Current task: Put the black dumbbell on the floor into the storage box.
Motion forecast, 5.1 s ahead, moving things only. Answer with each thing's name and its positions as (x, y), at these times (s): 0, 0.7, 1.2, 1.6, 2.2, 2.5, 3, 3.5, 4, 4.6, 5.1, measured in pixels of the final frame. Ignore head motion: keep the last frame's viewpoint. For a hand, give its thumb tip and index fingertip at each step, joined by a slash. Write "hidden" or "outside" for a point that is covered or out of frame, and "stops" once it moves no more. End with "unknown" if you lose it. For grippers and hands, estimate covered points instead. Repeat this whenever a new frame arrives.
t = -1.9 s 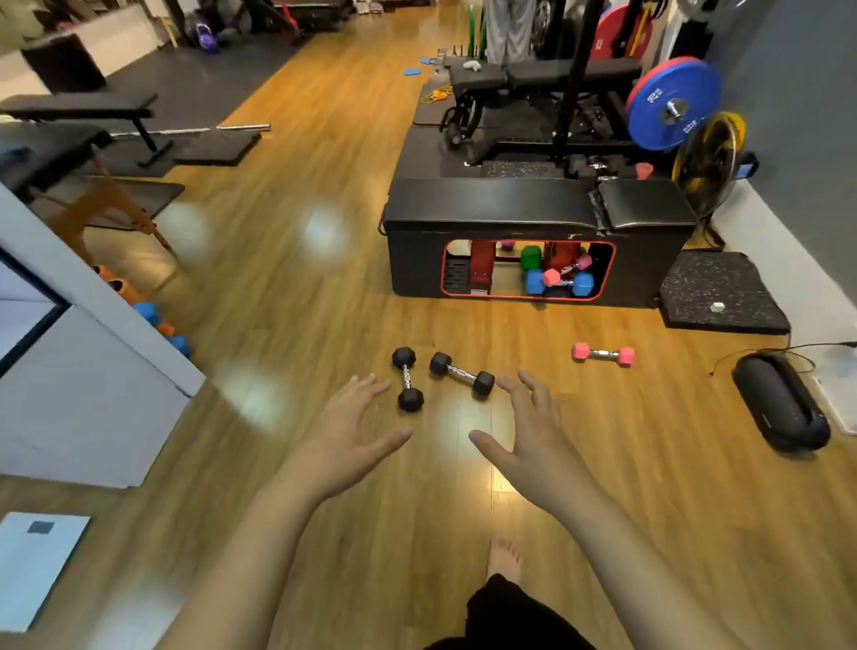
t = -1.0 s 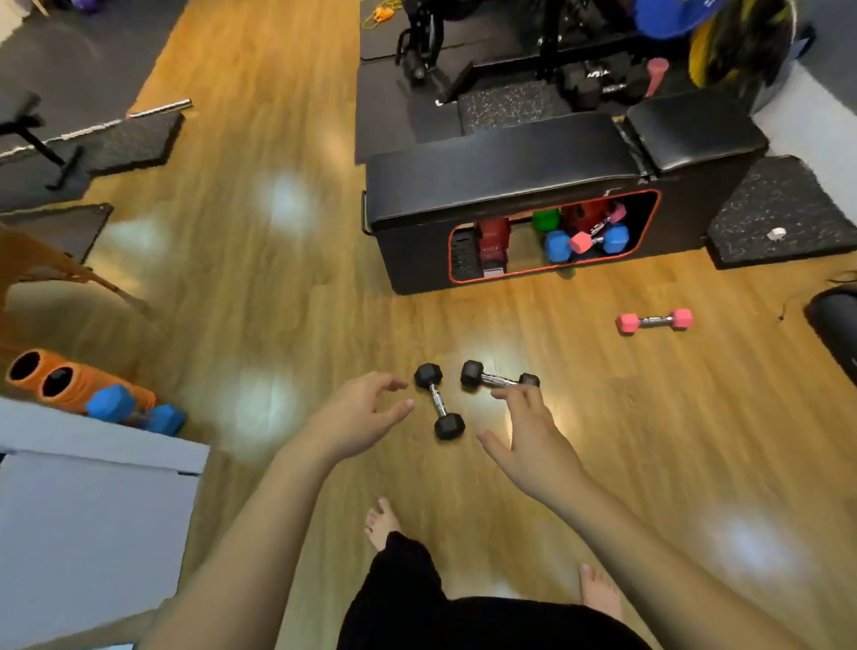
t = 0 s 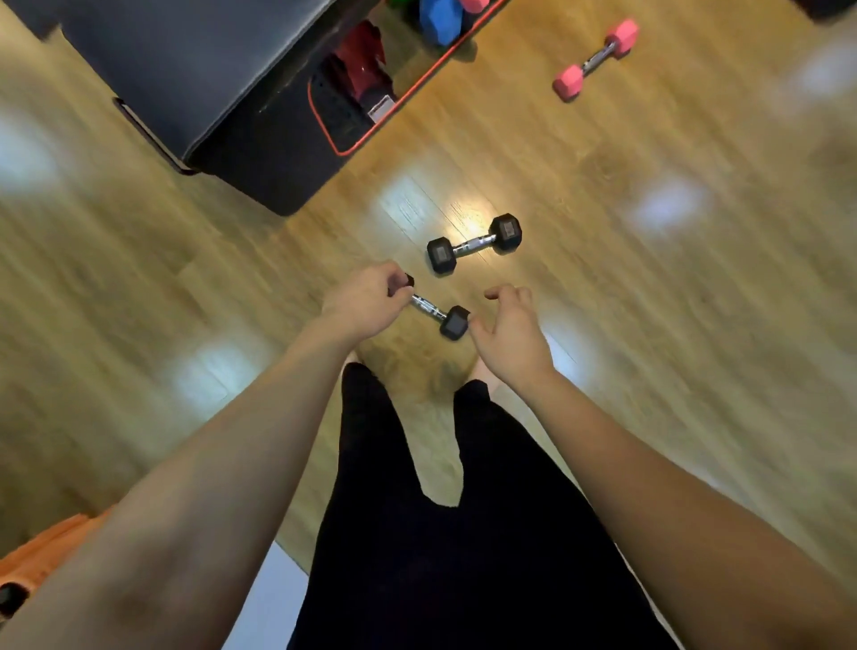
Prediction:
black hex dumbbell: (428, 307) (428, 307) (427, 306) (427, 307) (414, 261) (405, 191) (403, 115) (389, 99) (380, 90) (370, 82) (371, 81)
left hand: (410, 284)/(403, 281) (403, 296)/(397, 279) (410, 300)/(402, 272) (410, 299)/(404, 273) (391, 257)/(374, 228) (381, 200)/(356, 173) (385, 127)/(354, 109) (374, 115)/(341, 103) (363, 105)/(332, 94) (359, 98)/(326, 93) (366, 101)/(327, 89)
right hand: (469, 313)/(483, 294) (442, 311)/(463, 306) (442, 318)/(467, 316) (443, 317)/(467, 312) (435, 268)/(464, 250) (432, 190)/(458, 161) (428, 109)/(442, 74) (410, 89)/(418, 52) (398, 77)/(408, 40) (390, 67)/(396, 32) (390, 81)/(394, 31)

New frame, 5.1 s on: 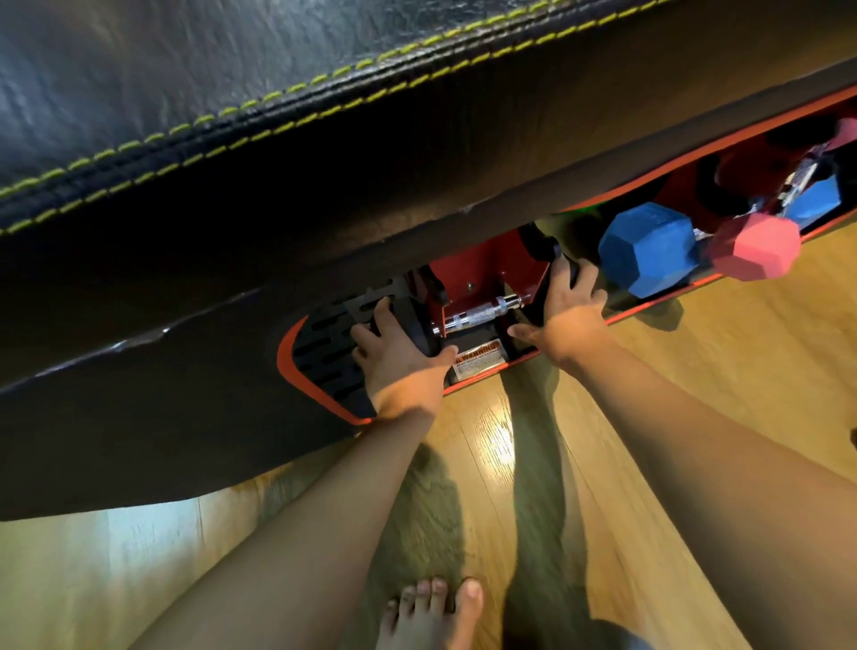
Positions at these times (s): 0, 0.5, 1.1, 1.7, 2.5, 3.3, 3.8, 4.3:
black hex dumbbell: outside outside outside outside (615, 505) (595, 472) stops
left hand: (454, 347)/(385, 302) (454, 348)/(382, 307) (547, 481)/(462, 388) outside (495, 538)/(546, 509) (554, 509)/(490, 425) (510, 454)/(504, 422) (550, 510)/(481, 433)
right hand: (516, 325)/(555, 250) (519, 324)/(557, 251) (619, 496)/(624, 394) outside (663, 532)/(656, 447) (643, 489)/(694, 452) (695, 454)/(694, 455) (639, 485)/(695, 425)

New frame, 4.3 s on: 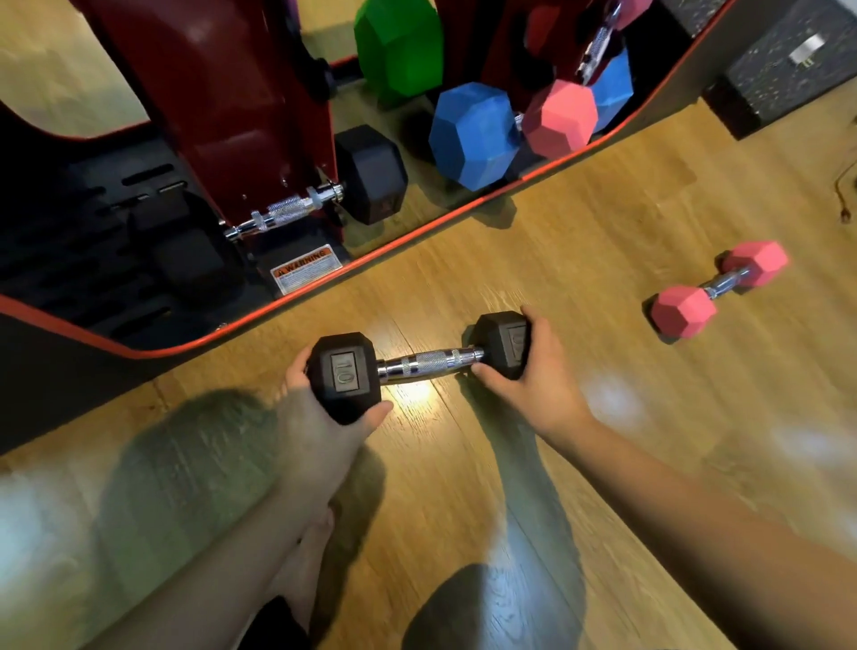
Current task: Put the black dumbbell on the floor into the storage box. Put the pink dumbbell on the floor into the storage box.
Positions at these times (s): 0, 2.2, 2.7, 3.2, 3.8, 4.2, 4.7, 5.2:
black hex dumbbell: (427, 363) (246, 73) (244, 73) (228, 58) stops
right hand: (472, 370)/(520, 306) (308, 91)/outside (311, 81)/outside (349, 144)/(426, 28) unknown

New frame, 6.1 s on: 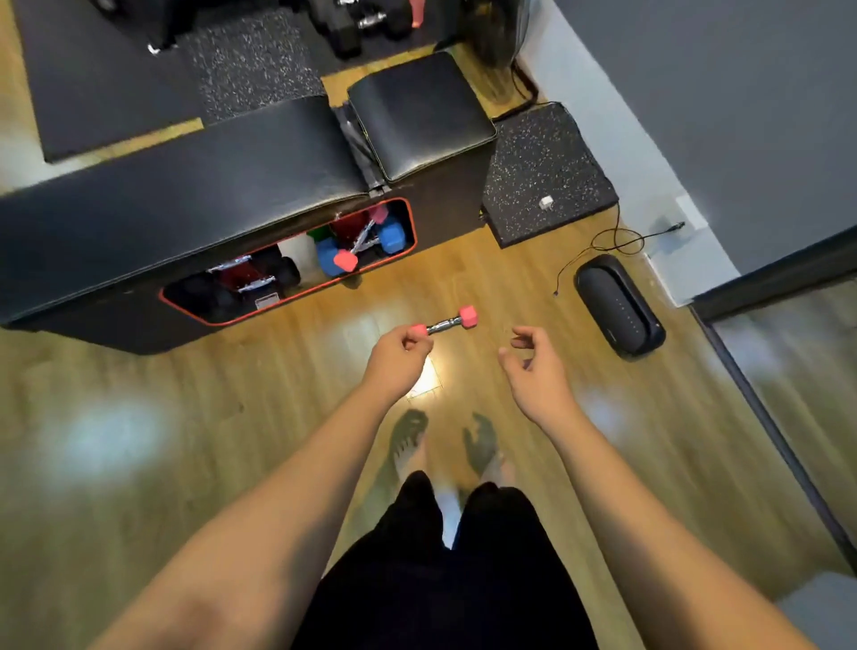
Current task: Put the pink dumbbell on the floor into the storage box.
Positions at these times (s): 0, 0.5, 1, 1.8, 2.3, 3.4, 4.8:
small coral-pink dumbbell: (443, 324) (443, 324) (444, 327) (429, 320) (369, 261) (354, 214) hidden
left hand: (430, 341)/(430, 346) (441, 305)/(437, 312) (424, 321)/(417, 318) (410, 318)/(399, 304) (346, 264)/(330, 252) (354, 346)/(349, 347) (346, 267)/(331, 268)
right hand: (501, 348)/(512, 329) (494, 289)/(499, 278) (462, 308)/(465, 301) (442, 305)/(452, 295) (384, 247)/(397, 232) (362, 214)/(372, 218) (363, 248)/(362, 239)

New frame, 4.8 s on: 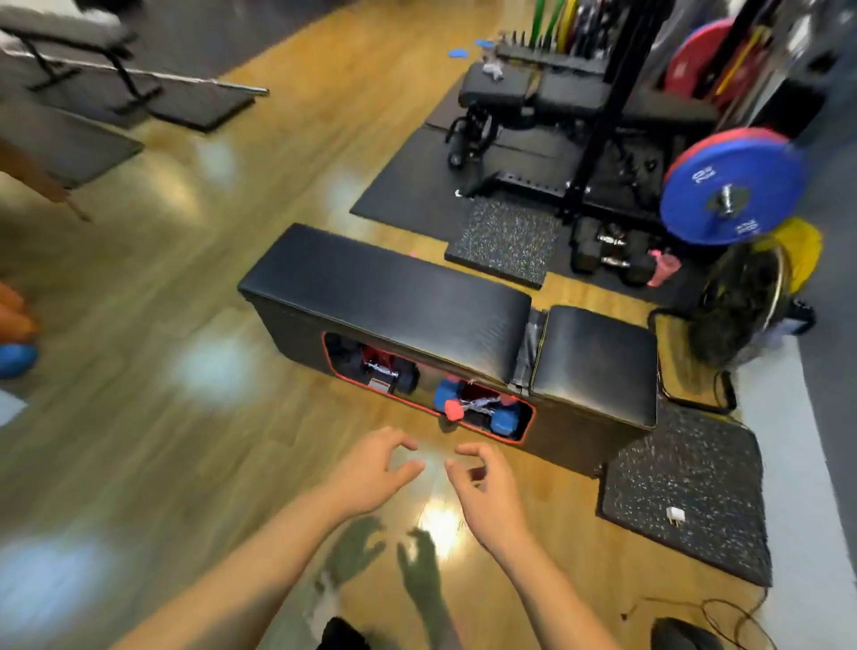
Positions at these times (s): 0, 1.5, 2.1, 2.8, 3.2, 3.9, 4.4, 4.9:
left hand: (423, 463)/(415, 450) outside (6, 154)/(6, 151) (162, 84)/(166, 86) (231, 52)/(233, 51) (338, 39)/(338, 40) (406, 46)/(406, 46) (465, 66)/(464, 66)
right hand: (447, 461)/(452, 454) outside (45, 152)/(43, 153) (189, 106)/(191, 107) (252, 68)/(252, 65) (324, 58)/(326, 61) (398, 81)/(399, 83) (441, 89)/(443, 92)

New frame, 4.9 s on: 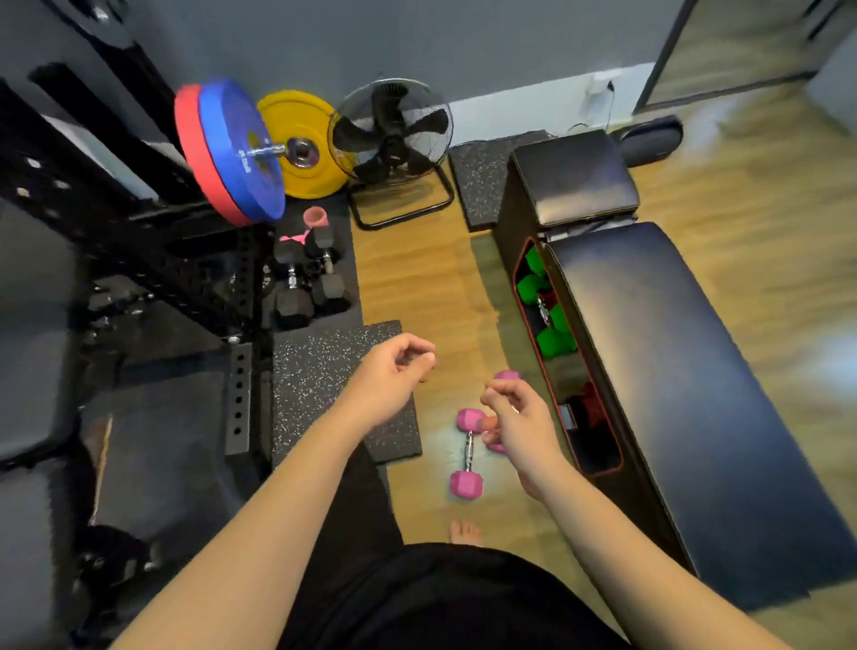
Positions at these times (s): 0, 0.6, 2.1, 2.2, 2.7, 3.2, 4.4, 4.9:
magenta-pink dumbbell: (505, 389) (505, 389) (507, 410) (506, 410) (554, 413) (581, 411) stops
left hand: (431, 357)/(438, 355) (488, 278)/(492, 275) (501, 392)/(520, 380) (502, 393)/(520, 380) (543, 396)/(557, 377) (569, 397)/(580, 377) (571, 402)/(587, 375) (571, 402)/(587, 376)
right hand: (488, 394)/(485, 391) (517, 337)/(518, 333) (500, 423)/(515, 442) (501, 424)/(515, 445) (553, 430)/(575, 451) (585, 428)/(610, 448) (580, 426)/(615, 456) (581, 427)/(615, 456)

